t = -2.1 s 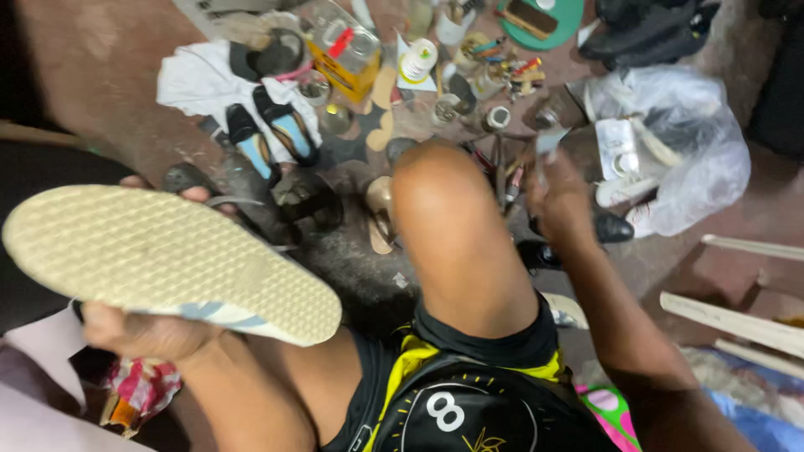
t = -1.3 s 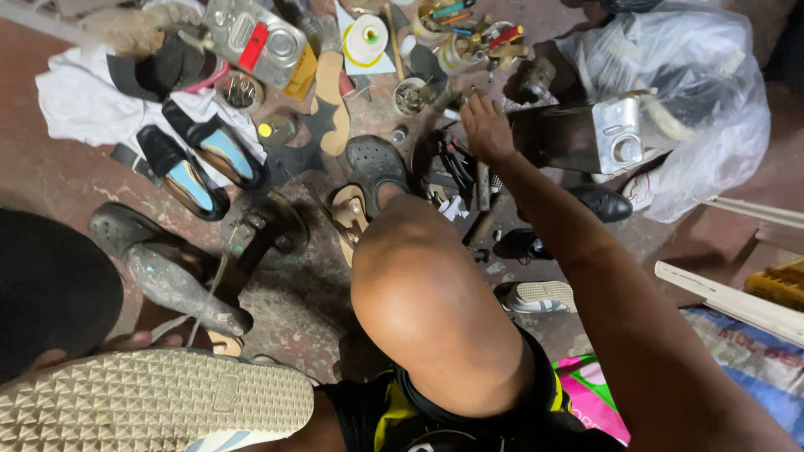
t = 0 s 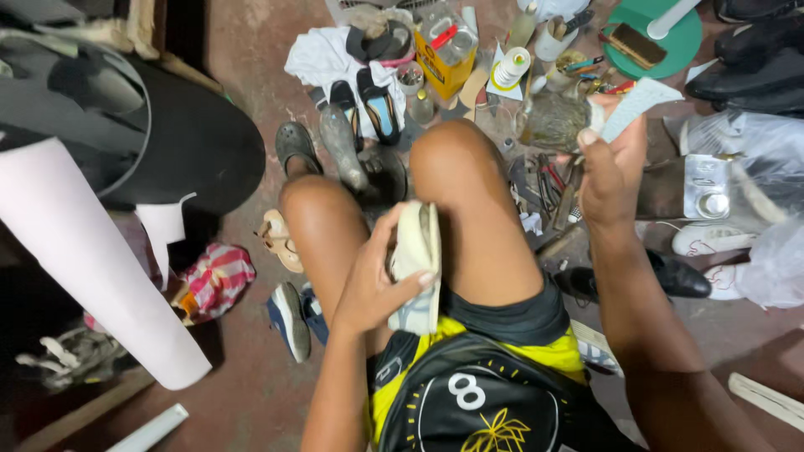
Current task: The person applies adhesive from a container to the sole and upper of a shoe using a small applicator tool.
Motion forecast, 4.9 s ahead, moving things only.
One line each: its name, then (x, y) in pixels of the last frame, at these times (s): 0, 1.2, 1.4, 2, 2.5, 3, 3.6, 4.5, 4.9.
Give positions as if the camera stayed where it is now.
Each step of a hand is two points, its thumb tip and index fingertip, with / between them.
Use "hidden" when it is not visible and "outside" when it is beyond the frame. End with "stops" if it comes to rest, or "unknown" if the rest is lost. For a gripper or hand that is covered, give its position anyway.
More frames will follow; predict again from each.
cream sneaker with blue stripes and loose sole: (415, 266) (409, 300) (409, 300) (409, 300) (409, 300) (255, 312) (290, 293) (336, 306) (344, 310)
glass jar of yellow adhesive: (555, 122) (379, 213) (359, 199) (402, 178) (465, 141) (402, 188) (362, 214) (353, 211) (353, 211)
pale blue flat applicator: (637, 105) (669, 76) (604, 125) (519, 137) (531, 120) (410, 156) (347, 192) (442, 185) (431, 204)
left hand: (432, 277)/(411, 205) (422, 228)/(394, 161) (405, 209)/(360, 138) (430, 200)/(387, 112) (437, 306)/(374, 197) (181, 358)/(159, 242) (219, 278)/(217, 231) (282, 340)/(303, 321) (321, 326)/(283, 308)
right hand: (589, 133)/(599, 103) (619, 100)/(619, 84) (567, 134)/(582, 133) (465, 200)/(482, 133) (465, 164)/(496, 116) (395, 209)/(400, 155) (360, 228)/(359, 189) (430, 192)/(435, 185) (439, 204)/(441, 192)

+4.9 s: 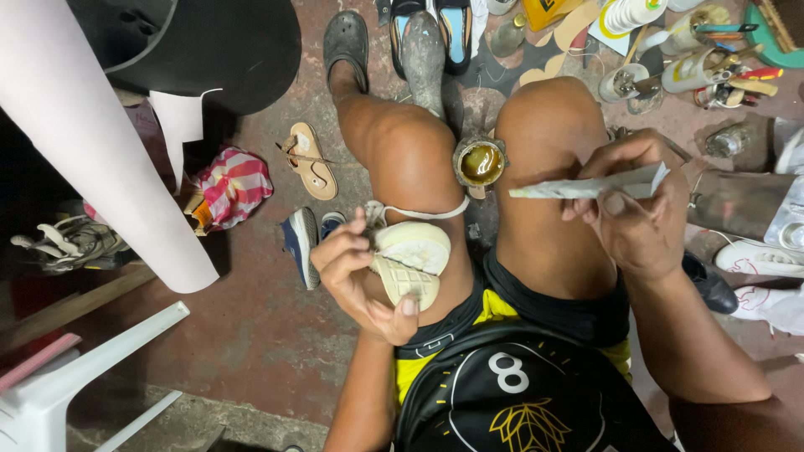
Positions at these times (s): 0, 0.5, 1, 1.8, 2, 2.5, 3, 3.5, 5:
cream sneaker with blue stripes and loose sole: (407, 261) (384, 262) (387, 257) (395, 245) (394, 242) (391, 236) (387, 235) (394, 251) (397, 239)
pale blue flat applicator: (590, 187) (549, 181) (491, 163) (715, 187) (546, 251) (459, 227) (488, 216) (543, 176) (551, 231)
left hand: (414, 289)/(369, 254) (425, 293)/(401, 283) (404, 299)/(404, 279) (403, 275)/(382, 251) (401, 266)/(380, 241) (403, 262)/(380, 235) (404, 258)/(380, 234) (386, 285)/(359, 255) (401, 266)/(383, 239)
right hand: (613, 194)/(603, 174) (547, 203)/(566, 165) (482, 188)/(499, 156) (771, 199)/(771, 131) (581, 265)/(606, 234) (482, 250)/(488, 250) (519, 230)/(522, 224) (555, 191)/(571, 166) (587, 231)/(586, 230)

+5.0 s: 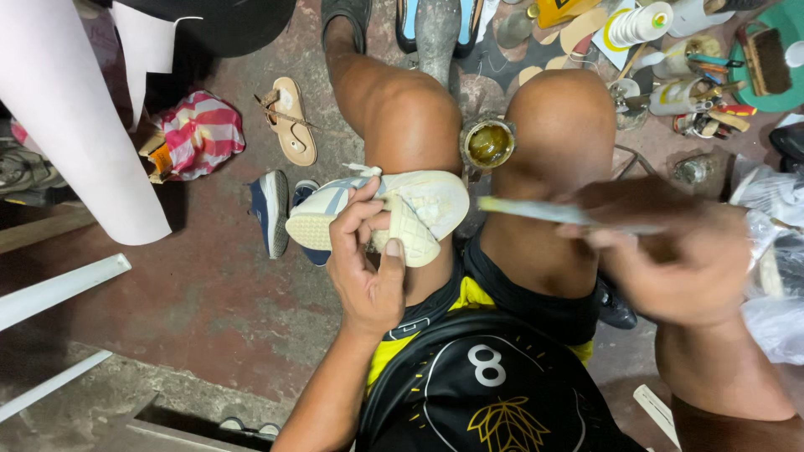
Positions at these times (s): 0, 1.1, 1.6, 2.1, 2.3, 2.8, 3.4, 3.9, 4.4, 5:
pale blue flat applicator: (559, 215) (442, 204) (448, 198) (527, 153) (511, 144) (541, 153) (717, 164) (515, 221) (482, 195) (455, 188)
left hand: (394, 237)/(377, 207) (404, 233)/(383, 199) (399, 232)/(379, 198) (384, 246)/(360, 210) (384, 251)/(358, 213) (380, 249)/(357, 209) (387, 238)/(369, 205) (398, 231)/(379, 200) (404, 229)/(384, 200) (410, 228)/(390, 199)
right hand: (595, 219)/(596, 216) (495, 243)/(463, 213) (483, 237)/(468, 209) (573, 187)/(561, 165) (512, 182)/(498, 151) (568, 158)/(559, 143) (738, 178)/(731, 154) (522, 232)/(525, 206) (489, 212)/(496, 187) (479, 211)/(474, 185)

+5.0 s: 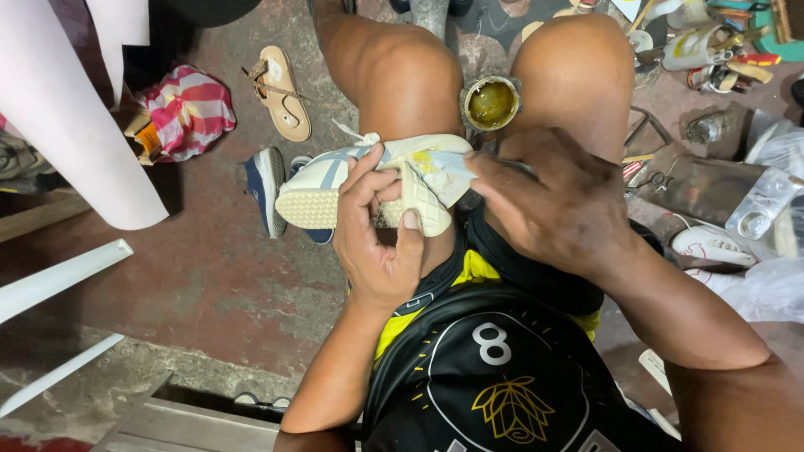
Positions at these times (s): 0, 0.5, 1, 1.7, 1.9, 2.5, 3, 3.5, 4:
cream sneaker with blue stripes and loose sole: (379, 183) (385, 185) (385, 183) (384, 186) (385, 186) (381, 185) (398, 193) (398, 193) (385, 188)
pale blue flat applicator: (457, 164) (497, 182) (482, 159) (496, 179) (469, 163) (477, 207) (556, 104) (501, 124) (735, 93)
left hand: (410, 209)/(388, 178) (412, 210)/(390, 179) (408, 207)/(387, 172) (410, 206)/(386, 170) (410, 205)/(389, 169) (406, 210)/(386, 172) (397, 232)/(372, 192) (388, 226)/(362, 184) (395, 214)/(374, 172)
right hand: (483, 189)/(478, 160) (493, 193)/(491, 162) (517, 194)/(492, 164) (523, 205)/(518, 170) (504, 200)/(488, 160) (495, 233)/(500, 210) (578, 168)/(557, 102) (522, 124)/(519, 111) (746, 108)/(747, 57)

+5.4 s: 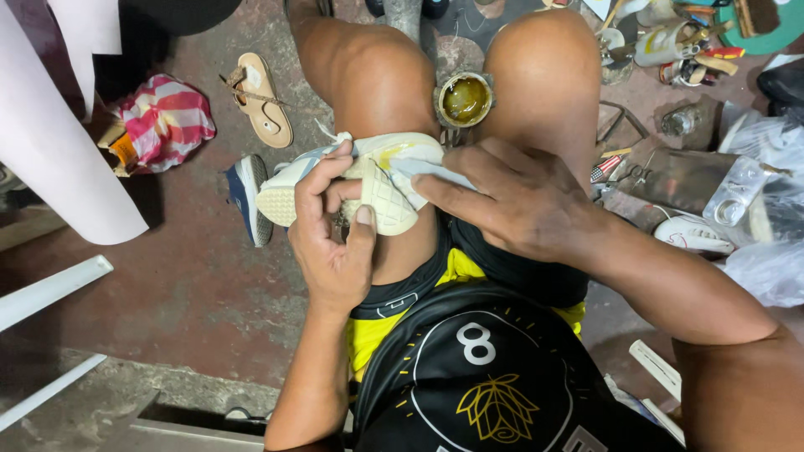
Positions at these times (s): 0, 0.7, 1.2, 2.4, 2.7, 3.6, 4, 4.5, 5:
pale blue flat applicator: (430, 172) (472, 178) (448, 194) (461, 178) (474, 163) (500, 92) (612, 89) (521, 143) (486, 188)
left hand: (368, 205)/(344, 161) (372, 206)/(345, 164) (339, 223)/(310, 184) (362, 203)/(339, 158) (357, 207)/(336, 163) (360, 207)/(339, 165) (361, 200)/(342, 156) (360, 204)/(339, 157) (351, 205)/(345, 164)
right hand: (473, 207)/(425, 182) (484, 204)/(452, 182) (470, 239)/(442, 209) (468, 213)/(457, 195) (502, 176)/(487, 149) (528, 96)/(521, 80) (600, 110)/(632, 69) (538, 144)/(536, 127) (494, 184)/(495, 173)

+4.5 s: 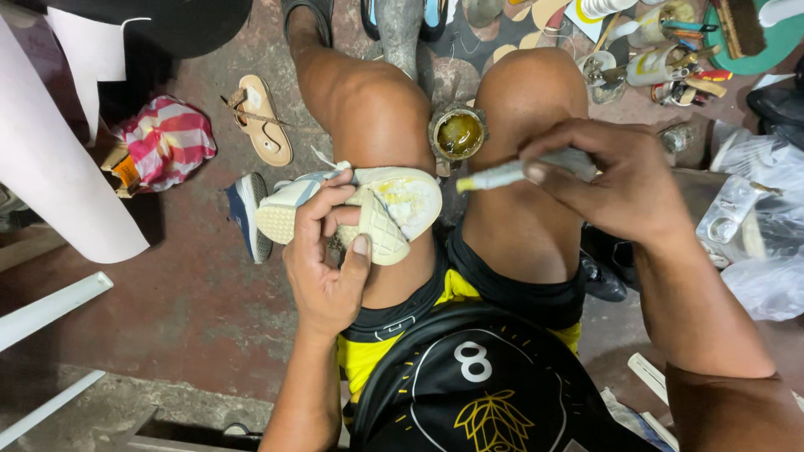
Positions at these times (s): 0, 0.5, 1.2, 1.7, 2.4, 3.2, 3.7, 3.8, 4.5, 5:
pale blue flat applicator: (521, 171) (487, 218) (466, 210) (484, 190) (479, 191) (461, 142) (580, 166) (595, 171) (451, 223) (447, 224)
right hand: (537, 172)/(536, 156) (495, 215)/(495, 204) (465, 210)/(471, 194) (485, 199)/(493, 185) (475, 196)/(487, 181) (453, 146)/(477, 129) (599, 161)/(598, 136) (616, 180)/(616, 145) (455, 243)/(454, 231) (449, 248)/(448, 233)

